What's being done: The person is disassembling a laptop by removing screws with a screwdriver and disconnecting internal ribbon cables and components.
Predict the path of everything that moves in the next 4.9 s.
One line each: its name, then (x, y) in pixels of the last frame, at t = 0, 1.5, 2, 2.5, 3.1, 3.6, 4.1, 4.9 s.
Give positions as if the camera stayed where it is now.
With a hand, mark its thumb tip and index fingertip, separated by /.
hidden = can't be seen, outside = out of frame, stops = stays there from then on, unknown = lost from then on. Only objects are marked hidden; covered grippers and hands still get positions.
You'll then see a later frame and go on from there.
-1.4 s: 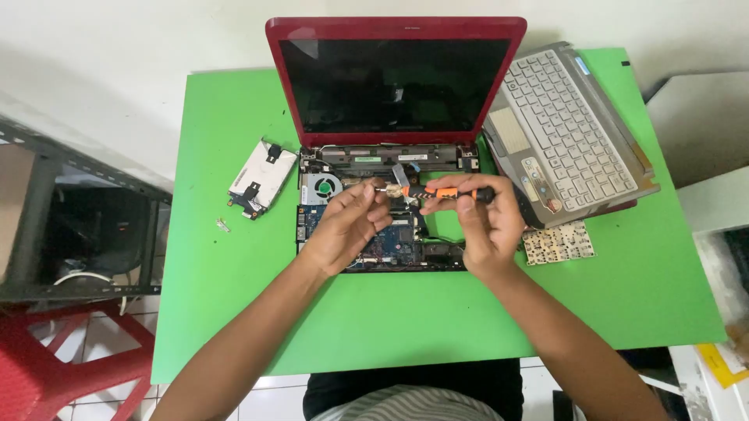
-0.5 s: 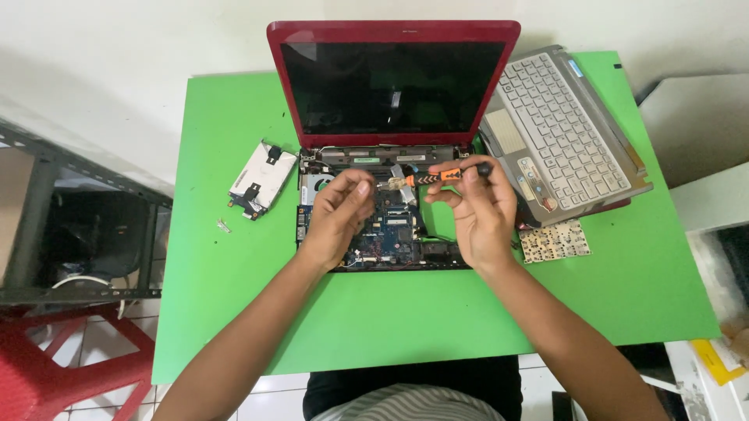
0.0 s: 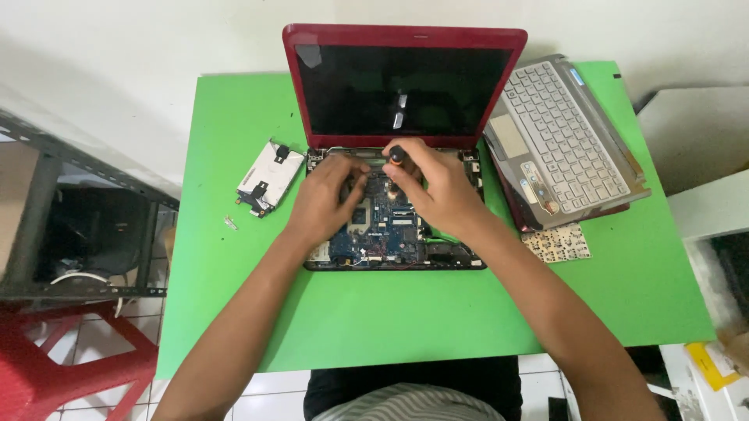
orange and black screwdriver: (396, 171) (403, 175) (407, 178) (408, 179) (414, 176) (413, 173) (414, 172) (389, 148)
left hand: (365, 181)/(366, 174) (373, 183)/(374, 178) (401, 175)/(409, 169) (405, 183)/(411, 180) (414, 177)/(417, 174) (416, 176)/(418, 172) (411, 156)/(415, 161) (343, 166)/(345, 164)
right hand: (388, 169)/(385, 153) (402, 169)/(402, 162) (401, 173)/(401, 164) (402, 176)/(403, 166) (415, 169)/(417, 163) (420, 164)/(422, 161) (422, 166)/(422, 161) (393, 133)/(393, 131)

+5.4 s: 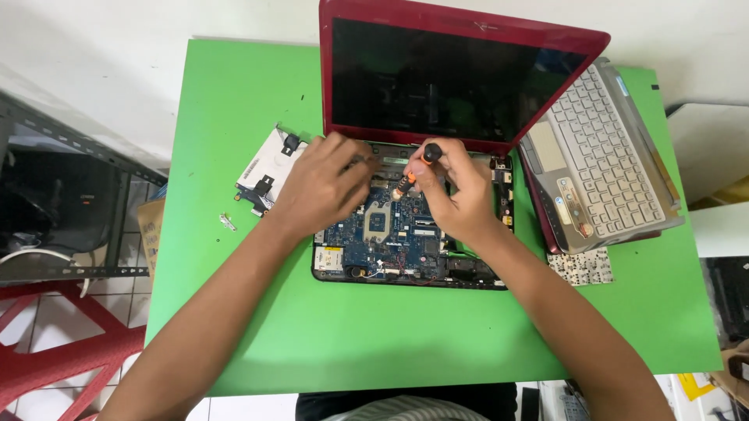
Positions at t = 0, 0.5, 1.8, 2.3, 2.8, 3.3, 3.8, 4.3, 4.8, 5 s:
orange and black screwdriver: (412, 175) (409, 178) (397, 180) (386, 186) (396, 179) (396, 182) (391, 178) (389, 184) stops
right hand: (418, 161)/(415, 157) (415, 165)/(412, 158) (404, 168)/(385, 134) (380, 170)/(367, 140) (399, 162)/(377, 145) (390, 165)/(379, 135) (400, 163)/(392, 110) (386, 165)/(368, 137) (392, 172)/(372, 146) (387, 174)/(368, 141)

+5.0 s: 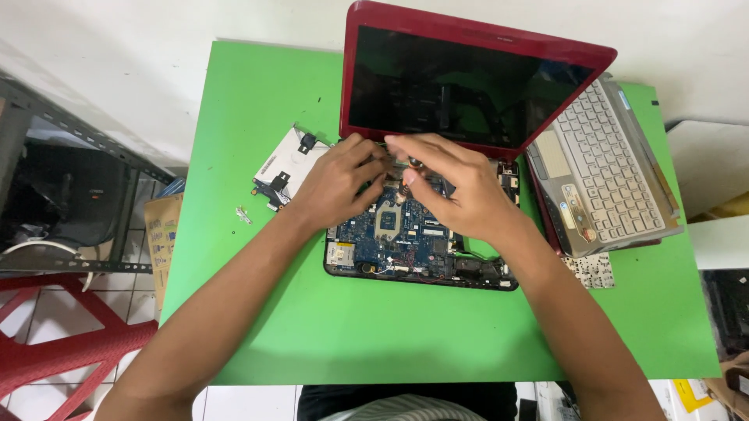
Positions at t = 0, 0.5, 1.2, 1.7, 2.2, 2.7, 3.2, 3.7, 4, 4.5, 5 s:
orange and black screwdriver: (406, 180) (408, 177) (411, 179) (408, 186) (462, 158) (656, 154) (600, 210) (556, 230) (556, 229) (547, 225) (546, 224)
left hand: (388, 174)/(384, 176) (387, 175)/(383, 177) (388, 175)/(382, 178) (389, 177)/(383, 179) (392, 204)/(396, 210) (389, 210)/(393, 220) (432, 224)/(455, 206) (456, 239)/(462, 236) (444, 234)/(454, 232) (455, 242)/(444, 236) (459, 230)/(450, 224)
right hand: (405, 170)/(388, 138) (415, 163)/(393, 141) (408, 167)/(401, 152) (407, 174)/(400, 155) (472, 142)/(472, 125) (690, 115)/(716, 97) (634, 156)/(619, 153) (564, 178)/(556, 179) (565, 175)/(555, 178) (553, 176)/(542, 181) (552, 175)/(540, 180)

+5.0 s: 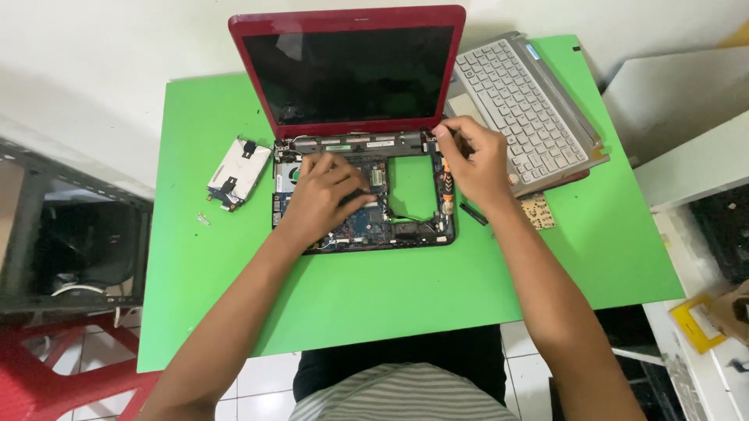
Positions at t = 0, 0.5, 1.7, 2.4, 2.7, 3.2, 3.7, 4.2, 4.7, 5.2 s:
orange and black screwdriver: (447, 173) (444, 177) (432, 194) (426, 201) (426, 199) (427, 200) (429, 198) stops
white ribbon cable: hidden hidden hidden (362, 160) (378, 156) (388, 156) (384, 158) stops
left hand: (374, 195)/(364, 191) (368, 221)/(362, 220) (363, 187)/(364, 186) (377, 191)/(374, 182) (391, 209)/(386, 177) (396, 235)/(395, 178) (397, 230)/(393, 182) (391, 237)/(388, 224) (383, 228)/(381, 226) (389, 248)/(385, 223)
right hand: (438, 128)/(432, 135) (434, 132)/(429, 138) (413, 150)/(408, 159) (404, 156)/(398, 165) (404, 155)/(400, 166) (405, 159)/(400, 164) (407, 156)/(403, 163) (414, 153)/(411, 161) stops

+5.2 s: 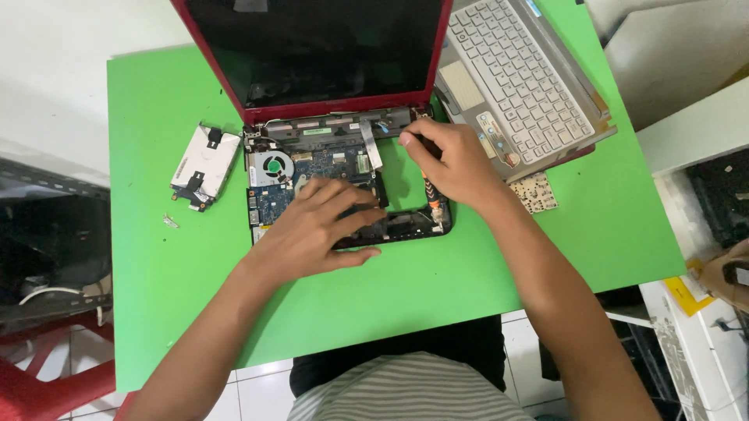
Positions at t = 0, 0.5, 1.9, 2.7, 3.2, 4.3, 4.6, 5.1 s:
orange and black screwdriver: (429, 186) (430, 187) (441, 206) (394, 218) (426, 213) (434, 215) (402, 186) (408, 165)
small black wired component: hidden hidden (384, 215) (361, 224) (381, 214) (381, 200) (347, 178) (360, 151)
left hand: (383, 250)/(376, 221) (361, 260)/(353, 240) (340, 219)/(337, 218) (336, 222)/(334, 220) (288, 244)/(287, 210) (285, 245)/(286, 195) (285, 241)/(286, 196) (221, 150)/(223, 145)
right hand: (405, 134)/(402, 146) (404, 135)/(400, 145) (407, 175)/(401, 194) (361, 235)/(358, 217) (385, 224)/(392, 214) (384, 208)/(384, 201) (354, 179)/(346, 172) (370, 154)/(361, 144)

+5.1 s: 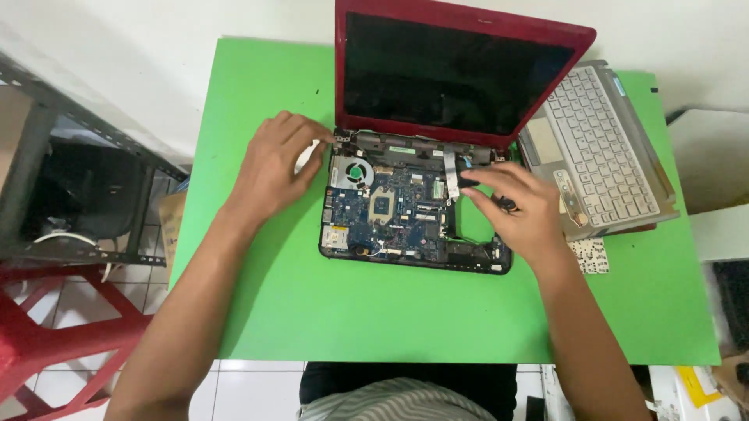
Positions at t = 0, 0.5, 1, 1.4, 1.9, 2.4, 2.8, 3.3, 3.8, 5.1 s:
orange and black screwdriver: (506, 203) (517, 200) (528, 199) (521, 195) (556, 237) (546, 255) (527, 268) (504, 262) (526, 251) (522, 269)
small black wired component: (467, 180) (479, 175) (492, 169) (490, 167) (515, 215) (512, 237) (495, 254) (469, 246) (489, 225) (490, 247)
left hand: (326, 147)/(331, 143) (331, 154)/(338, 150) (348, 167)/(356, 162) (376, 193)/(381, 188) (393, 216)/(396, 209) (409, 243)/(404, 243) (405, 245)/(398, 244) (404, 245)/(424, 231) (399, 246)/(414, 248) (402, 246)/(414, 239)
right hand: (467, 184)/(465, 174) (477, 182)/(481, 166) (490, 173)/(498, 158) (484, 173)/(491, 159) (505, 226)/(513, 204) (505, 248)/(508, 232) (491, 262)/(488, 246) (471, 255)/(476, 243) (489, 229)/(494, 226) (497, 259)/(495, 245)

